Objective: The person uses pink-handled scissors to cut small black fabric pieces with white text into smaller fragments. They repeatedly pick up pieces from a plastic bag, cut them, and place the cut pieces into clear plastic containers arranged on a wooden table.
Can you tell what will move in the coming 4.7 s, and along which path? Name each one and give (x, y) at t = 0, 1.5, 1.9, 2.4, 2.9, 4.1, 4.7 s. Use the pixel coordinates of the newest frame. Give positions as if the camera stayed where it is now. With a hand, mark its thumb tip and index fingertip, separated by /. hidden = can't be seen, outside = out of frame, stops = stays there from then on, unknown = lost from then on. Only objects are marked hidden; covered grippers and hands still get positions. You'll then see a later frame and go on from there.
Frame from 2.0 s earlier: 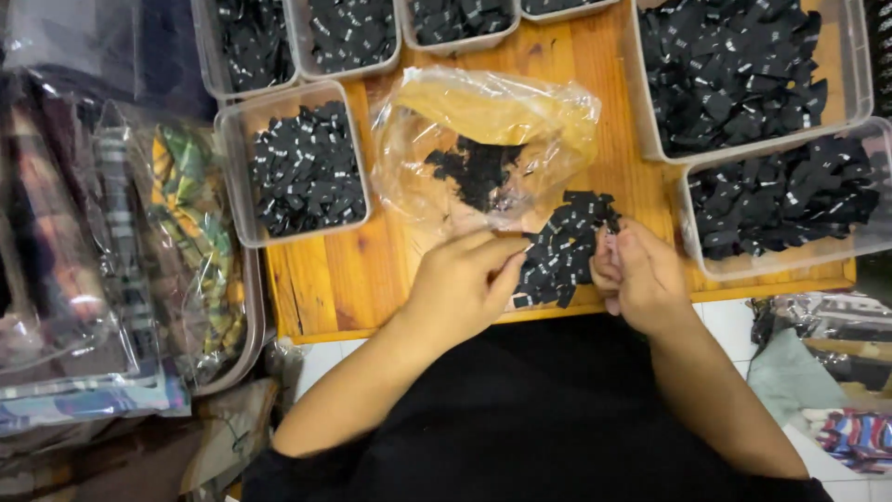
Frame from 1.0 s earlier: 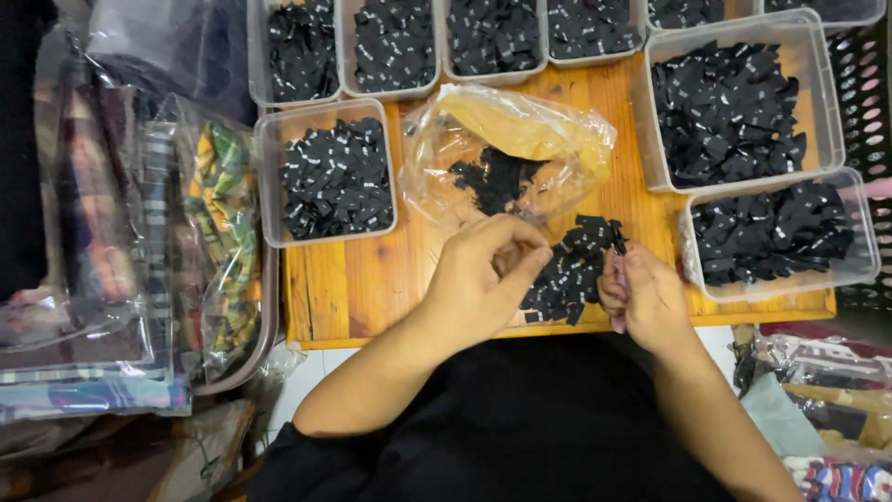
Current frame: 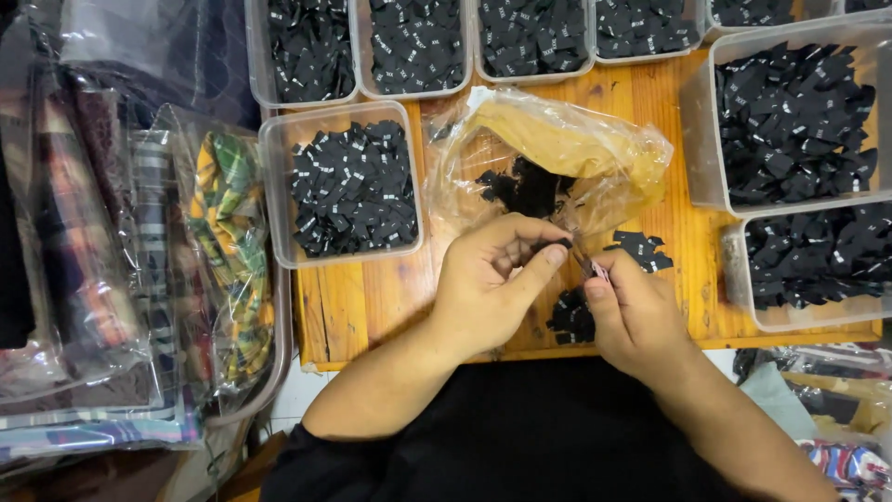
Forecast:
pink-handled thread snips: (592, 268) (575, 249) (593, 244) (612, 248) (607, 255) (580, 259) (573, 254)
left hand: (562, 244)/(567, 225) (552, 229)/(555, 224) (554, 227)/(557, 215) (547, 228)/(546, 209) (556, 238)/(554, 221) (566, 250)/(544, 219) (558, 244)/(526, 223)
right hand: (599, 276)/(584, 283) (588, 251)/(574, 273) (610, 240)/(590, 266) (631, 251)/(603, 271) (626, 257)/(596, 277) (590, 263)/(572, 269) (588, 254)/(568, 271)

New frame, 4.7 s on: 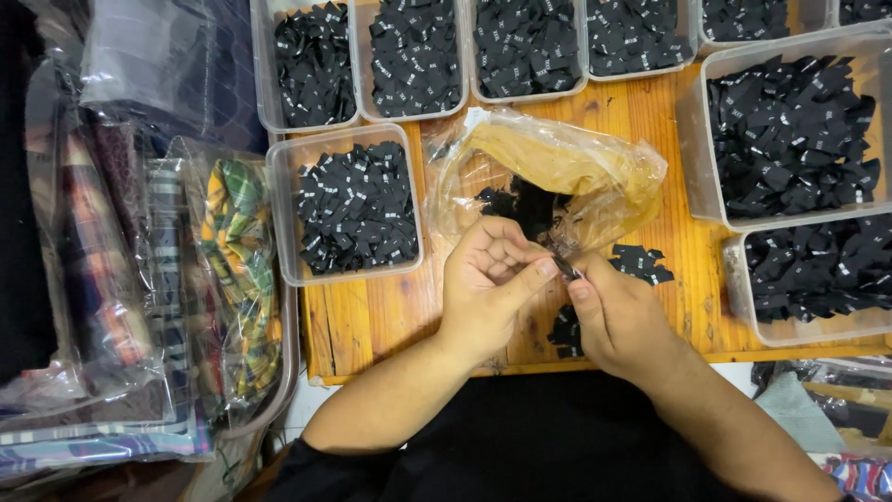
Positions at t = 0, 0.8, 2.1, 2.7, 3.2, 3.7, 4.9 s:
pink-handled thread snips: (570, 272) (565, 262) (689, 295) (710, 315) (697, 321) (695, 330) (630, 294)
small black fabric label: (555, 259) (548, 251) (516, 134) hidden hidden hidden hidden
left hand: (553, 264)/(522, 243) (545, 250)/(518, 236) (501, 162)/(520, 153) (498, 84)/(509, 60) (579, 306)/(600, 304) (589, 307)/(592, 303) (567, 256)/(579, 236)
right hand: (584, 272)/(566, 289) (574, 256)/(574, 296) (709, 300)/(663, 314) (722, 325)/(684, 326) (719, 328)/(672, 329) (717, 337)/(671, 337) (644, 299)/(605, 299)

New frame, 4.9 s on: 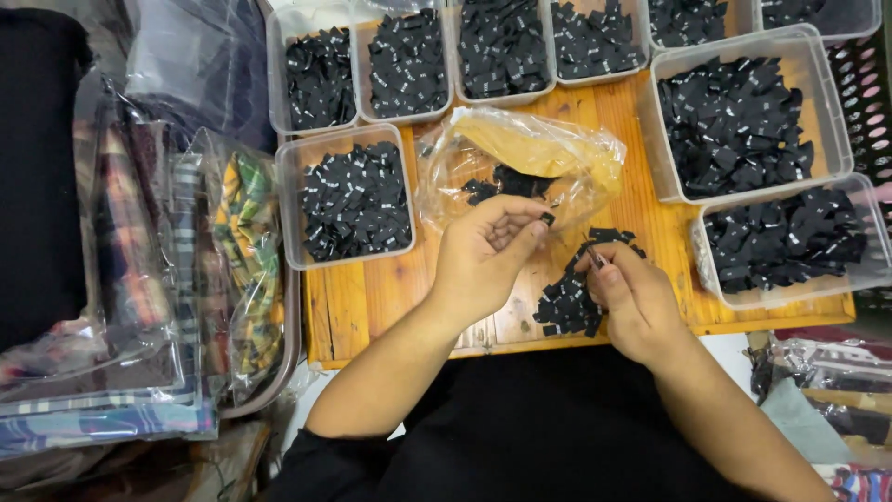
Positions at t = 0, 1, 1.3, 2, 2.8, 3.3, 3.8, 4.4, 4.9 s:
pink-handled thread snips: (599, 261) (591, 249) (594, 250) (607, 253) (623, 263) (632, 264) (620, 276) (607, 286) (580, 283)
small black fabric label: (546, 219) (527, 218) (521, 205) (401, 85) hidden hidden hidden hidden hidden
small black fabric label: hidden hidden hidden hidden hidden hidden (561, 282) (549, 291) (540, 281)
left hand: (539, 221)/(548, 203) (523, 225)/(527, 210) (513, 211)/(508, 200) (398, 86)/(409, 73) (567, 298)/(558, 279) (564, 286)/(565, 283) (554, 288)/(554, 280) (548, 296)/(544, 276) (530, 284)/(538, 267)
right hand: (610, 261)/(579, 269) (600, 249)/(568, 260) (605, 251)/(571, 260) (617, 260)/(588, 264) (637, 266)/(597, 273) (644, 264)/(604, 272) (595, 275)/(592, 262) (569, 293)/(566, 287) (551, 285)/(551, 279)

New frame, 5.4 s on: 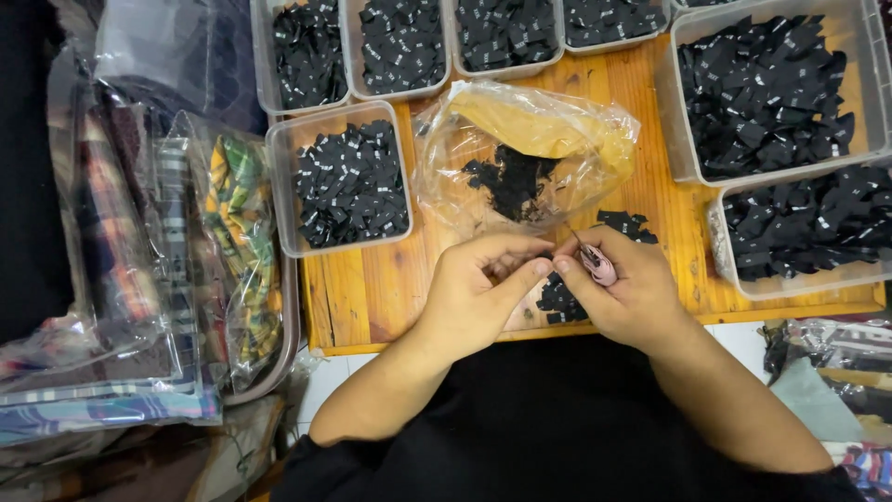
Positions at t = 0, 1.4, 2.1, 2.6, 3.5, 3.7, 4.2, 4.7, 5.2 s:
pink-handled thread snips: (594, 259) (541, 249) (533, 244) (544, 235) (560, 254) (552, 259) (536, 265) (533, 261) (526, 243)
small black fabric label: (551, 257) (513, 241) (510, 238) (511, 237) (512, 249) (513, 245) (510, 259) (512, 255) (511, 233)
left hand: (550, 262)/(553, 243) (513, 244)/(513, 235) (510, 241)/(512, 234) (506, 241)/(510, 232) (510, 252)/(502, 243) (507, 248)/(497, 235) (507, 260)/(481, 232) (508, 256)/(481, 231) (509, 236)/(485, 213)
right hand: (564, 256)/(562, 250) (550, 250)/(542, 260) (539, 245)/(540, 261) (555, 238)/(552, 252) (571, 258)/(558, 279) (560, 262)/(547, 281) (543, 270)/(536, 280) (541, 263)/(534, 281) (536, 240)/(531, 264)

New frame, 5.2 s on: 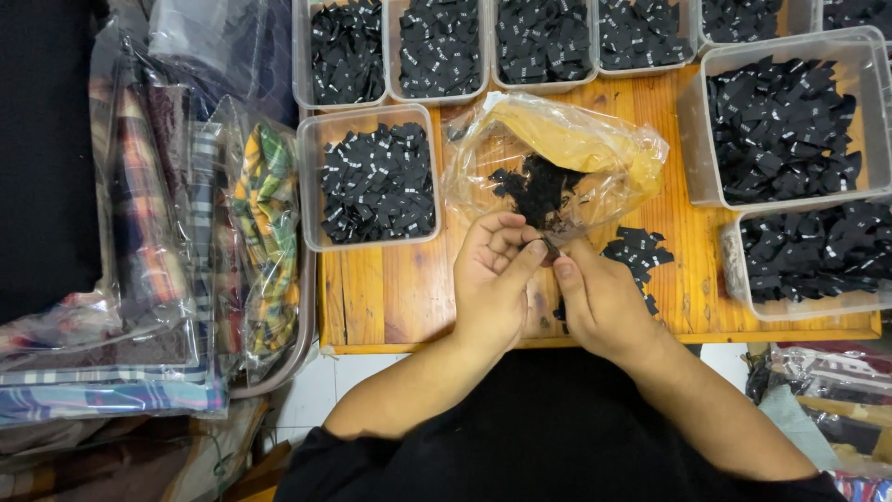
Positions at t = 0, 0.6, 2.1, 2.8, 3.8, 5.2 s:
pink-handled thread snips: (555, 252) (563, 239) (635, 261) (630, 262) (658, 267) (614, 293)
left hand: (540, 243)/(517, 220) (535, 234)/(525, 223) (426, 84)/(434, 70) (418, 85)/(429, 72) (566, 317)/(571, 292) (554, 305)/(552, 299)
right hand: (567, 249)/(557, 273) (580, 236)/(572, 277) (647, 260)/(625, 292) (644, 259)/(625, 294) (682, 260)/(637, 290) (589, 302)/(613, 283)

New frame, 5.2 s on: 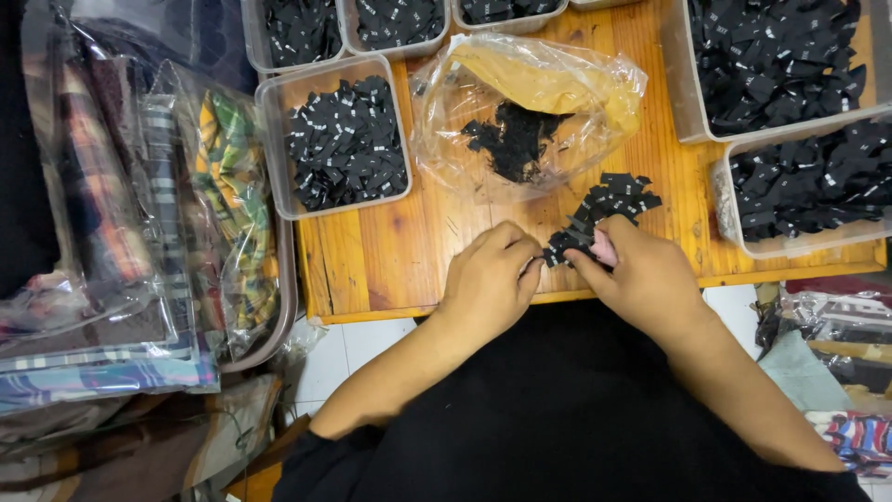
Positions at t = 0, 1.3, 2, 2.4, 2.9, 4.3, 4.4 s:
pink-handled thread snips: (602, 245) (577, 271) (589, 233) (586, 233) (579, 239) (584, 228) (587, 225)
small black fabric label: (546, 258) (530, 257) (532, 246) (535, 245) (530, 247) (537, 233) (539, 231)
left hand: (538, 262)/(536, 257) (523, 248)/(519, 236) (523, 257)/(521, 239) (524, 262)/(528, 256) (523, 258)/(521, 243) (531, 239)/(530, 228) (535, 238)/(534, 227)
right hand: (576, 257)/(602, 236) (539, 264)/(537, 254) (547, 241)/(546, 234) (550, 241)/(549, 237) (546, 250)/(541, 244) (546, 235)/(547, 233) (549, 230)/(548, 228)

